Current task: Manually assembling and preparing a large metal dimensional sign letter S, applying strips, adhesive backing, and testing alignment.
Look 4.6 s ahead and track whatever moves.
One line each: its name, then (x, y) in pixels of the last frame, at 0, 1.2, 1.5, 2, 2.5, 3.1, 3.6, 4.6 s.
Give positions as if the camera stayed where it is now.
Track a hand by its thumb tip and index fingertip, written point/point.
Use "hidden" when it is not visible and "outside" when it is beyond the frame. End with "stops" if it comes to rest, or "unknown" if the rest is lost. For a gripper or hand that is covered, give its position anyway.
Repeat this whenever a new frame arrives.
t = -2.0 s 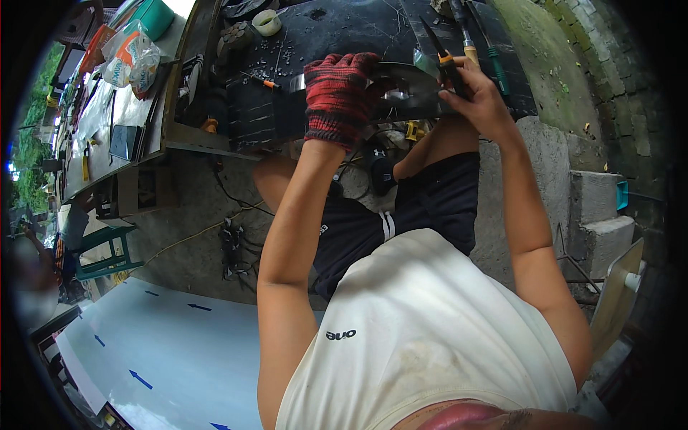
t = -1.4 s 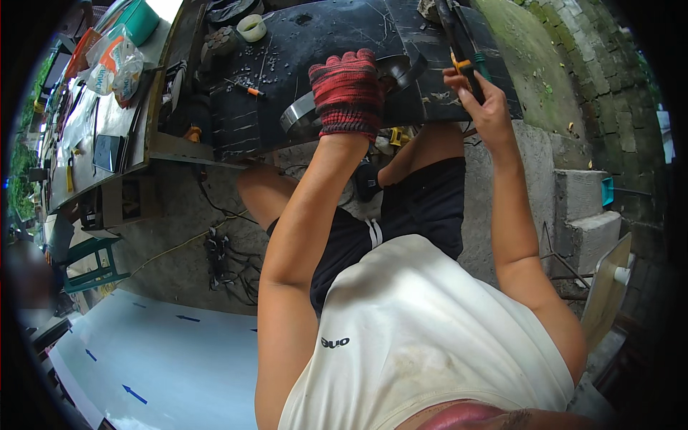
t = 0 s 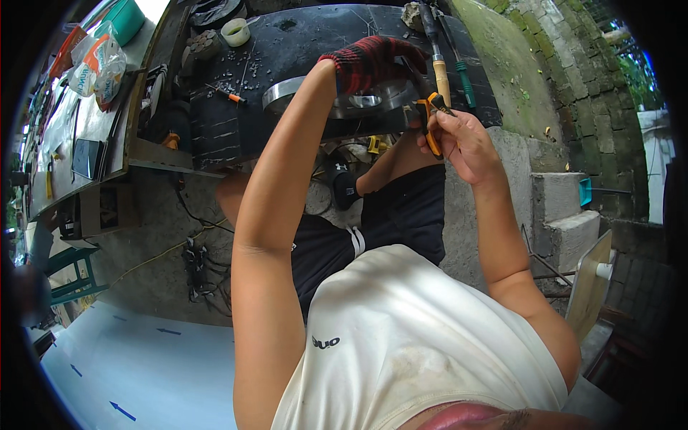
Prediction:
metal letter S: (346, 99) (359, 110) (355, 107) (354, 104) (354, 104) (346, 108) (351, 105) (353, 104)
orange-handled pliers: (429, 111) (441, 124) (438, 122) (437, 120) (438, 119) (427, 116) (401, 95) hidden
left hand: (407, 74)/(425, 66) (413, 78)/(426, 74) (411, 72)/(427, 70) (405, 70)/(425, 66) (408, 71)/(423, 67) (411, 80)/(405, 60) (400, 84)/(396, 63) (355, 103)/(353, 74)
right hand: (442, 111)/(427, 123) (458, 125)/(448, 142) (451, 121)/(445, 143) (449, 120)/(445, 142) (453, 118)/(441, 136) (417, 129)/(424, 120) (394, 115)/(406, 99) (398, 88)/(379, 71)

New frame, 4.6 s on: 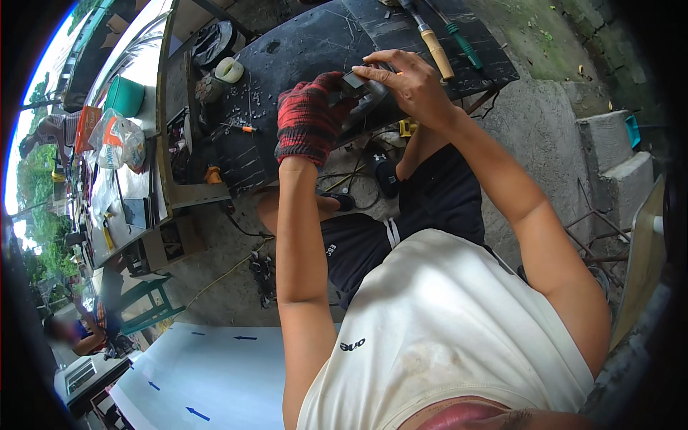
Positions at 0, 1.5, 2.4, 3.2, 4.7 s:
metal letter S: (346, 107) (346, 99) (333, 135) (334, 138) (334, 117)
left hand: (350, 104)/(338, 77) (339, 89)/(325, 80) (285, 144)/(270, 145) (298, 153)/(271, 145) (306, 191)/(295, 177)
right hand: (385, 76)/(355, 69) (366, 77)/(366, 53) (364, 100)/(366, 82) (364, 90)/(354, 74) (297, 99)/(293, 100)

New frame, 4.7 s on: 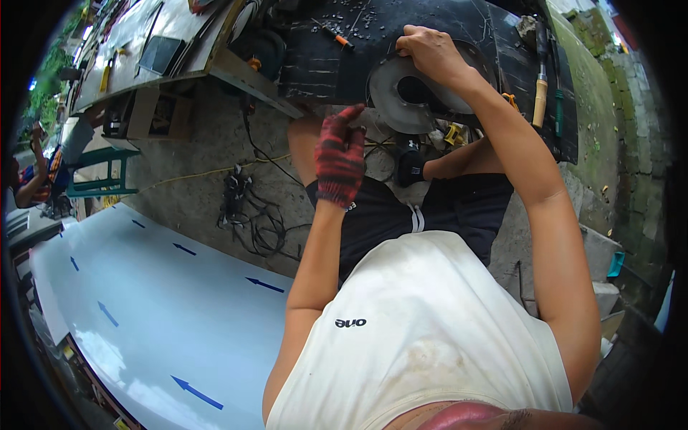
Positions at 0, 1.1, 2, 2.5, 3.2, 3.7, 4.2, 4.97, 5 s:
left hand: (369, 133)/(367, 113) (399, 132)/(394, 99) (407, 133)/(397, 100) (398, 132)/(395, 103) (403, 132)/(401, 111) (371, 113)/(358, 93) (400, 123)/(397, 97) (392, 101)/(369, 85) (393, 104)/(370, 90)
right hand: (407, 48)/(402, 46) (401, 63)/(401, 54) (393, 72)/(389, 67) (429, 97)/(427, 82) (427, 139)/(428, 124) (432, 136)/(432, 129) (436, 133)/(437, 128) (429, 139)/(432, 116) (434, 134)/(439, 110)

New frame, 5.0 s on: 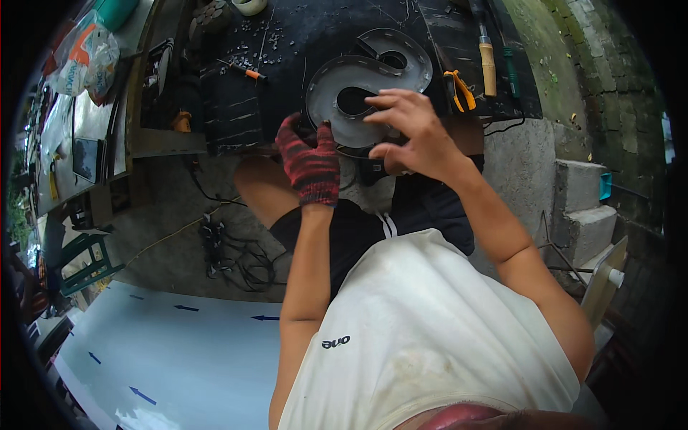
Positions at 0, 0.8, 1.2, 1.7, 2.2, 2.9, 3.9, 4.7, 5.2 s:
metal letter S: (369, 83) (370, 77) (442, 120) (435, 128) (432, 126) (424, 118) (345, 90) (360, 82) (363, 84)
left hand: (327, 124)/(299, 116) (342, 128)/(325, 117) (416, 174)/(430, 171) (410, 193)/(425, 189) (417, 193)/(437, 194) (428, 189)/(452, 183) (325, 140)/(302, 127) (308, 124)/(293, 129) (338, 146)/(324, 119)
right hand: (379, 146)/(376, 118) (432, 71)/(416, 74) (503, 103)/(473, 105) (467, 143)/(452, 135) (474, 151)/(456, 135) (481, 117)/(457, 107) (383, 136)/(377, 122) (363, 105)/(362, 99) (367, 111)/(368, 102)

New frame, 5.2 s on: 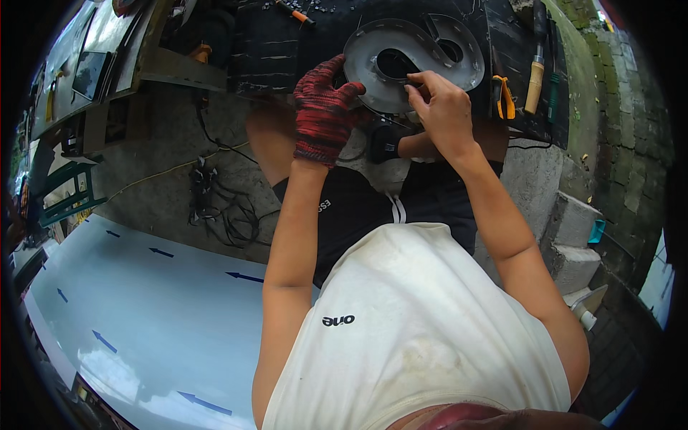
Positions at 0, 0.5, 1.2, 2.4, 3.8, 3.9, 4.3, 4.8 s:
left hand: (369, 115)/(363, 82) (378, 112)/(373, 90) (377, 111)/(377, 87) (379, 108)/(378, 78) (388, 112)/(378, 81) stops
right hand: (410, 88)/(413, 79) (416, 89)/(418, 77) (403, 78)/(395, 69) (367, 37)/(361, 29) stops

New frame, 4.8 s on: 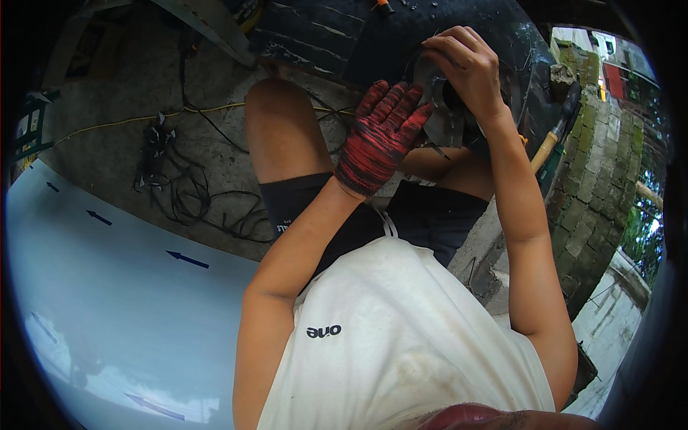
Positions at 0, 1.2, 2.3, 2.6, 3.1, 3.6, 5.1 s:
left hand: (415, 134)/(430, 106) (419, 136)/(429, 100) (414, 138)/(428, 99) (417, 139)/(427, 100) (412, 136)/(426, 99) (406, 132)/(423, 93) (407, 129)/(425, 100)

